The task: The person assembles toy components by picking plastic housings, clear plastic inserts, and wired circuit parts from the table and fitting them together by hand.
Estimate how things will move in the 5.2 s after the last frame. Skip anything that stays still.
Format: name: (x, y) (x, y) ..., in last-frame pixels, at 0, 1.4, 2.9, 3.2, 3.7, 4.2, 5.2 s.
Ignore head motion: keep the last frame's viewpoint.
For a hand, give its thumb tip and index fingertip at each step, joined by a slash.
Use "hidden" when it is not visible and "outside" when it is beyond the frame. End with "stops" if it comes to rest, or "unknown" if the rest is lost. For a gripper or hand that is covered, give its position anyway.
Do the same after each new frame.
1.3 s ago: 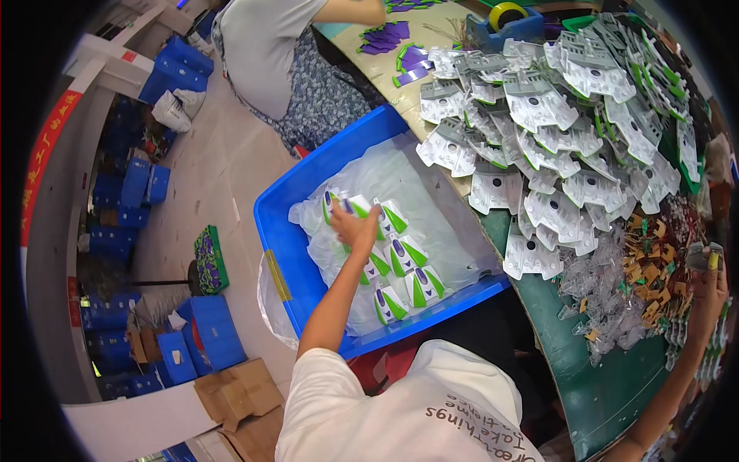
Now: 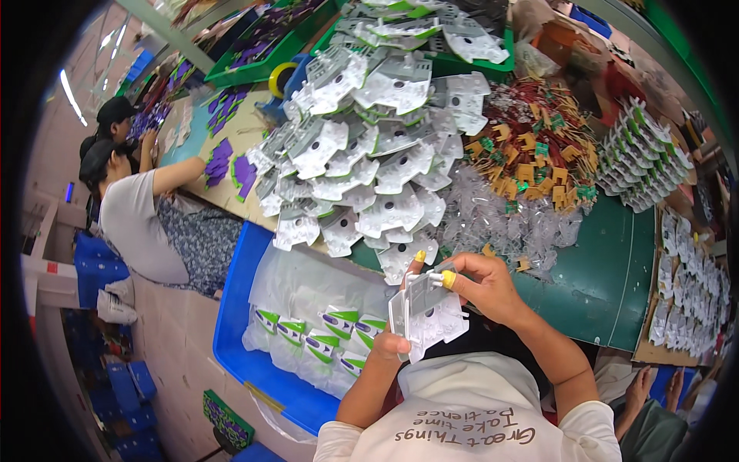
white and green plastic housing: (438, 316) (481, 182) (507, 196) stops
white and green plastic housing: (400, 314) (462, 272) (474, 267) (478, 271) (499, 239) (503, 229) (470, 166)
grey slotted plastic insert: (425, 289) (455, 162) (484, 205) stops
grey slotted plastic insert: hidden hidden hidden hidden (511, 198) (496, 205) (473, 139)
left hand: (410, 343)/(417, 256) (486, 285)/(454, 234) (503, 287)/(473, 227) (452, 267)/(467, 257) (477, 239)/(480, 213) (487, 241)/(476, 206) (357, 392)/(466, 401)
right hand: (443, 280)/(442, 277) (480, 235)/(488, 204) outside (484, 12)/(479, 7) (523, 190)/(520, 181) (514, 187)/(517, 177) (491, 34)/(492, 28)

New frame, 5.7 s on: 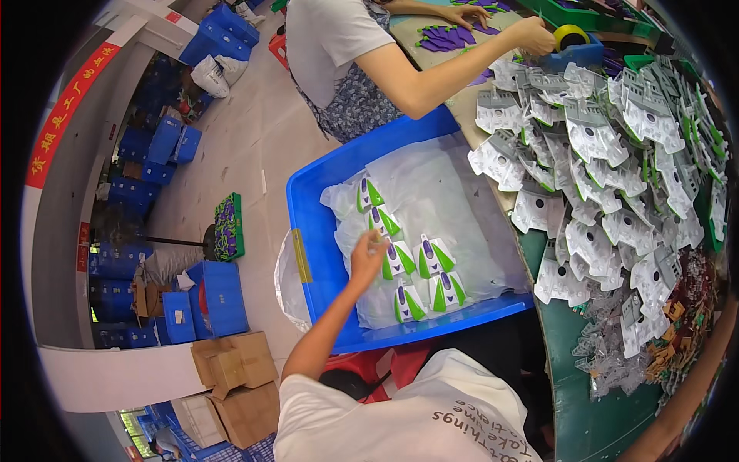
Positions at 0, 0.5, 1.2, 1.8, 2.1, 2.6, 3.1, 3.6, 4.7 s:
white and green plastic housing: (368, 193) (363, 190) (362, 218) (557, 341) (544, 339) (500, 111) (519, 77) stops
white and green plastic housing: (382, 222) (382, 222) (376, 231) (543, 328) (512, 321) (459, 260) (473, 245) (530, 301) (571, 301)
grey slotted plastic insert: hidden hidden (668, 346) (577, 310) (553, 296) (502, 86) (552, 76) (552, 76) hidden
left hand: (389, 243)/(378, 231) (396, 186)/(359, 173) (380, 218)/(343, 211) (516, 346)/(559, 303) (493, 337)/(540, 296) (445, 265)/(474, 227) (453, 230)/(487, 211) (500, 267)/(518, 262) (556, 287)/(569, 270)

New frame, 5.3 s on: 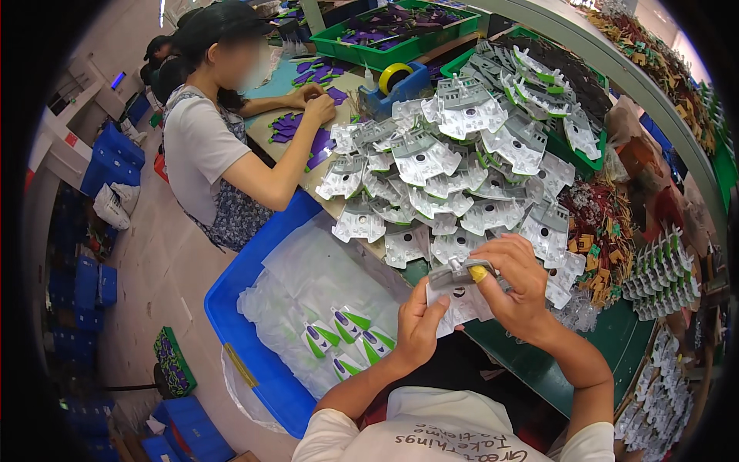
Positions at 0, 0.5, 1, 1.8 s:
white and green plastic housing: (460, 300) (350, 232) (338, 164) (366, 153)
grey slotted plastic insert: (457, 274) (340, 207) hidden hidden
left hand: (442, 299)/(449, 275) (330, 219)/(324, 210) (327, 152)/(326, 150) (344, 190)/(339, 174)
right hand: (478, 270)/(478, 260) (480, 270)/(472, 250) (518, 269)/(511, 256) (623, 119)/(626, 108)

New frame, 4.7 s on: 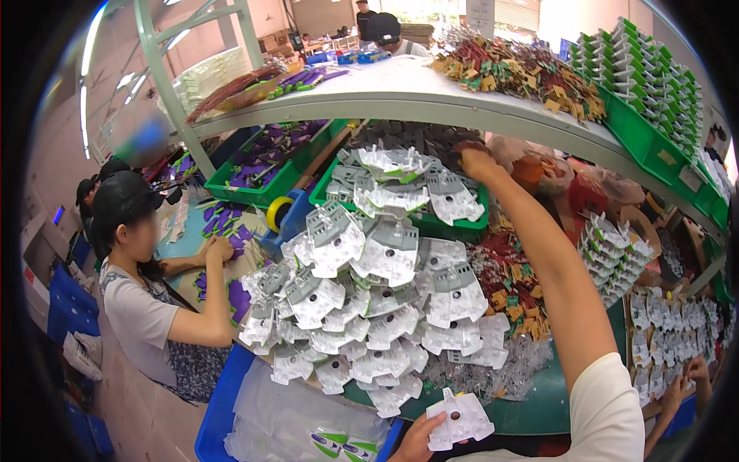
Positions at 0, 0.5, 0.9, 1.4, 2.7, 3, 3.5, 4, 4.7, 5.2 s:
white and green plastic housing: (458, 419) (459, 408) (463, 386) (477, 322) hidden (447, 269) stops
white and green plastic housing: (329, 444) (329, 444) (329, 444) (329, 444) (331, 442) (325, 443) (358, 442) (349, 442) (330, 441) (419, 437)
white and green plastic housing: (359, 452) (359, 452) (359, 452) (359, 452) (359, 452) (359, 452) (369, 447) (356, 452) outside (390, 453)
grey slotted plastic insert: hidden (495, 154) (468, 369) (465, 287) hidden hidden hidden hidden hidden hidden
grey slotted plastic insert: hidden hidden hidden hidden hidden hidden (505, 253) (493, 298) (468, 349) (407, 406)
left hand: (434, 417)/(449, 409) (451, 414)/(454, 395) (453, 391)/(450, 368) (451, 397)/(445, 365) (340, 425)/(308, 429) (337, 435)/(301, 435) (368, 440)/(337, 444) (365, 443)/(338, 443) (337, 458)/(304, 430) (393, 461)/(395, 388)
right hand: (462, 159)/(458, 153) (487, 164)/(491, 164) (480, 360)/(473, 350) (480, 286)/(475, 275) (515, 129)/(515, 120) (527, 181)/(524, 167) (514, 263)/(502, 248) (512, 302)/(495, 291) (483, 348)/(471, 340) (419, 404)/(411, 403)

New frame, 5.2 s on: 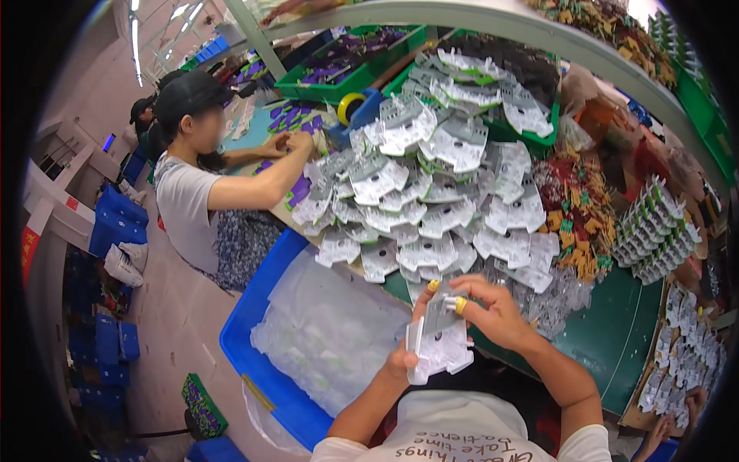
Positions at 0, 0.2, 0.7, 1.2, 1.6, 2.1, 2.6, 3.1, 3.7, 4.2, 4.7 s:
white and green plastic housing: (443, 348) (434, 337) (424, 77) (404, 88) (404, 88) (404, 88) (404, 88) (404, 88) (404, 88) (404, 88) hidden
white and green plastic housing: (413, 346) (400, 342) (409, 332) (406, 325) (450, 335) (471, 337) (486, 301) (493, 297) (511, 127) (541, 160) (541, 160)
grey slotted plastic insert: (440, 312) (427, 304) (417, 55) (410, 76) (410, 76) (410, 76) (410, 76) (410, 76) (410, 76) (410, 76) hidden
grey slotted plastic insert: hidden hidden hidden hidden hidden (550, 101) (541, 243) (492, 272) (507, 105) (554, 156) hidden
left hand: (413, 360)/(434, 285) (398, 347)/(416, 277) (381, 323)/(406, 286) (375, 310)/(405, 288) (428, 318)/(442, 306) (459, 330)/(461, 301) (481, 300)/(481, 278) (492, 298)/(479, 267) (442, 310)/(438, 288) (406, 303)/(405, 290) (349, 342)/(315, 327)
right hand: (454, 306)/(447, 303) (441, 292)/(433, 285) (420, 44)/(419, 41) (531, 68)/(535, 69) (532, 101)/(537, 99) (555, 92)/(555, 85) (541, 231)/(545, 206) (501, 260)/(499, 252) (520, 72)/(525, 79) (513, 72)/(528, 79) (591, 93)/(584, 90)

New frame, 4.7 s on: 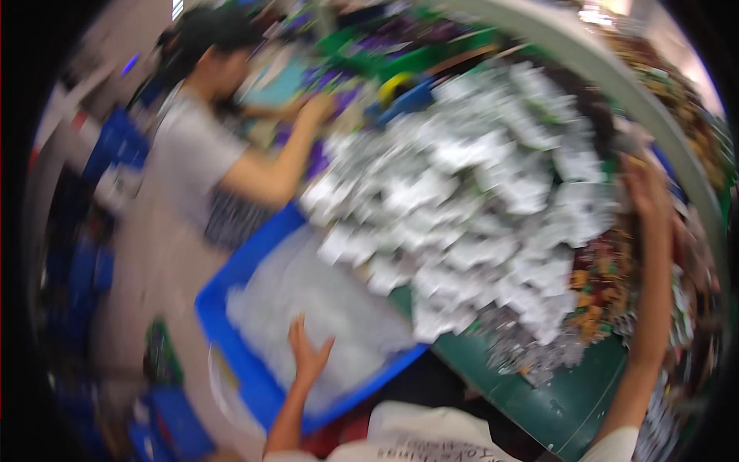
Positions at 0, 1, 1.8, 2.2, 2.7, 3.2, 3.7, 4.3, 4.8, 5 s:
white and green plastic housing: hidden (305, 398) (305, 398) (305, 398) (309, 400) (289, 371) (366, 386) (421, 400) (538, 234) (535, 243)
white and green plastic housing: hidden (292, 370) (292, 370) (292, 370) (292, 370) (299, 377) (342, 398) (403, 401) (448, 386) (436, 378)
grey slotted plastic insert: hidden hidden (404, 365) (413, 363) (425, 372) (409, 386) (410, 381) (425, 371) (542, 207) (540, 214)
thin white liner sheet: (312, 318) (313, 368) hidden hidden hidden hidden hidden hidden hidden hidden
left hand: (335, 338)/(304, 316) (372, 427)/(350, 377) (254, 376)/(248, 370) (242, 358)/(232, 349) (319, 393)/(282, 384) (303, 368)/(268, 366) (347, 398)/(354, 354) (401, 407)/(432, 362) (436, 379)/(464, 343) (418, 356)/(452, 332)
right hand: (640, 160)/(635, 155) (385, 385)/(369, 371) (402, 372)/(397, 368) (410, 371)/(406, 362) (428, 377)/(423, 369) (423, 384)/(409, 369) (424, 377)/(420, 370) (449, 366)/(444, 361) (557, 193)/(561, 185) (596, 154)/(597, 150)

